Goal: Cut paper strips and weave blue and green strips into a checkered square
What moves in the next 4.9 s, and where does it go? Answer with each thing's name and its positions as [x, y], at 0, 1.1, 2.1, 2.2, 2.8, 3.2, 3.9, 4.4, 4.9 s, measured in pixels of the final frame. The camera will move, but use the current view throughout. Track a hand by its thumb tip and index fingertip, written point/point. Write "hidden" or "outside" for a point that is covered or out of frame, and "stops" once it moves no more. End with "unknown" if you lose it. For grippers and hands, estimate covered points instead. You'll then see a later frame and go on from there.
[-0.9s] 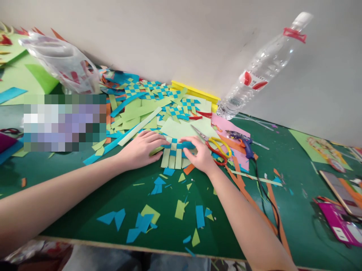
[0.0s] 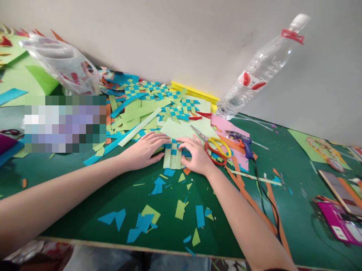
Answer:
left hand: [165, 153]/[172, 144] [164, 151]/[172, 144] [164, 150]/[168, 148] [164, 151]/[165, 152] [166, 151]/[168, 153] [164, 152]/[167, 151] [164, 154]/[169, 155] [165, 153]/[170, 153] [163, 150]/[169, 148]
right hand: [184, 157]/[179, 153] [184, 149]/[184, 149] [183, 148]/[182, 144] [182, 149]/[180, 144] [175, 155]/[174, 145] unknown

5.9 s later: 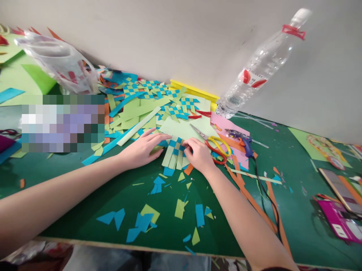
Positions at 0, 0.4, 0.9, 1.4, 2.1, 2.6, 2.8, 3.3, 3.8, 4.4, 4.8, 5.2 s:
blue and green woven paper square: [175, 151] [176, 151] [176, 147] [177, 141] [176, 135] [174, 135] [175, 135] [176, 138] [175, 148] [173, 149] stops
left hand: [161, 148]/[172, 138] [162, 151]/[178, 146] [163, 149]/[172, 136] [161, 135]/[162, 125] [157, 135]/[162, 125] [157, 135]/[162, 126] [158, 135]/[162, 127] [157, 133]/[164, 127] [165, 156]/[166, 135] [165, 161]/[168, 139] [166, 161]/[169, 142] [165, 158]/[169, 145]
right hand: [189, 148]/[182, 148] [189, 148]/[182, 147] [187, 146]/[183, 141] [185, 147]/[182, 136] [185, 148]/[184, 135] [182, 151]/[182, 135] [182, 146]/[182, 138] [185, 143]/[185, 137] [195, 140]/[188, 136] [176, 153]/[175, 144] [176, 153]/[175, 147] [177, 152]/[175, 148]

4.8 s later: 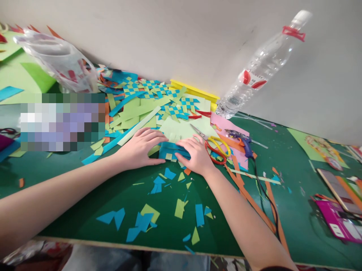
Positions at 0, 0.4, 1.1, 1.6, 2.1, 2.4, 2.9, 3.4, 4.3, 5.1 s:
left hand: [166, 161]/[169, 142] [165, 158]/[169, 145] [167, 162]/[170, 146] [167, 165]/[173, 150] [168, 164]/[173, 146] [161, 146]/[167, 140] [161, 142]/[161, 148] [159, 146]/[160, 146] [151, 150]/[152, 149] [155, 152]/[155, 152]
right hand: [176, 153]/[175, 146] [177, 152]/[175, 148] [177, 152]/[182, 154] [180, 147]/[188, 154] [190, 151]/[180, 156] [175, 169]/[163, 151] [172, 154]/[168, 145] [170, 157]/[167, 144] [169, 160]/[169, 155] [170, 159]/[169, 157]

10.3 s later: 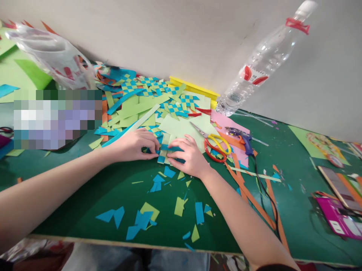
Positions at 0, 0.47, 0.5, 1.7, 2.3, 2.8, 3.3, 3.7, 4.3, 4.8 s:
left hand: [157, 154]/[152, 156] [157, 154]/[155, 157] [157, 154]/[155, 157] [159, 157]/[166, 156] [159, 156]/[166, 157] [160, 156]/[165, 157] [161, 156]/[164, 156] [161, 157]/[164, 156] [160, 157]/[164, 156] [160, 155]/[166, 154]
right hand: [169, 159]/[168, 160] [169, 159]/[169, 159] [169, 159]/[170, 160] [168, 160]/[171, 159] [179, 146]/[181, 141] [170, 159]/[174, 145] [170, 159]/[175, 146] [170, 158]/[175, 147] [167, 167]/[174, 147] [168, 166]/[174, 146]

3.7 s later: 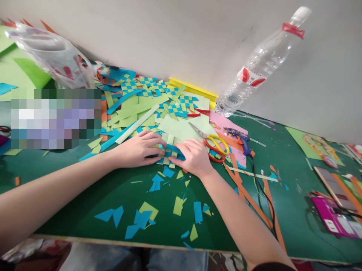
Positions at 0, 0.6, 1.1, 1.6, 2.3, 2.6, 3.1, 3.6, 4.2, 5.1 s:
left hand: [160, 156]/[163, 156] [159, 156]/[163, 156] [160, 155]/[165, 154] [161, 160]/[167, 156] [161, 158]/[168, 155] [162, 159]/[168, 154] [168, 155]/[168, 152] [169, 155]/[169, 154] [170, 151]/[169, 153] [170, 152]/[169, 153]
right hand: [169, 158]/[175, 147] [166, 167]/[173, 147] [167, 165]/[173, 146] stops

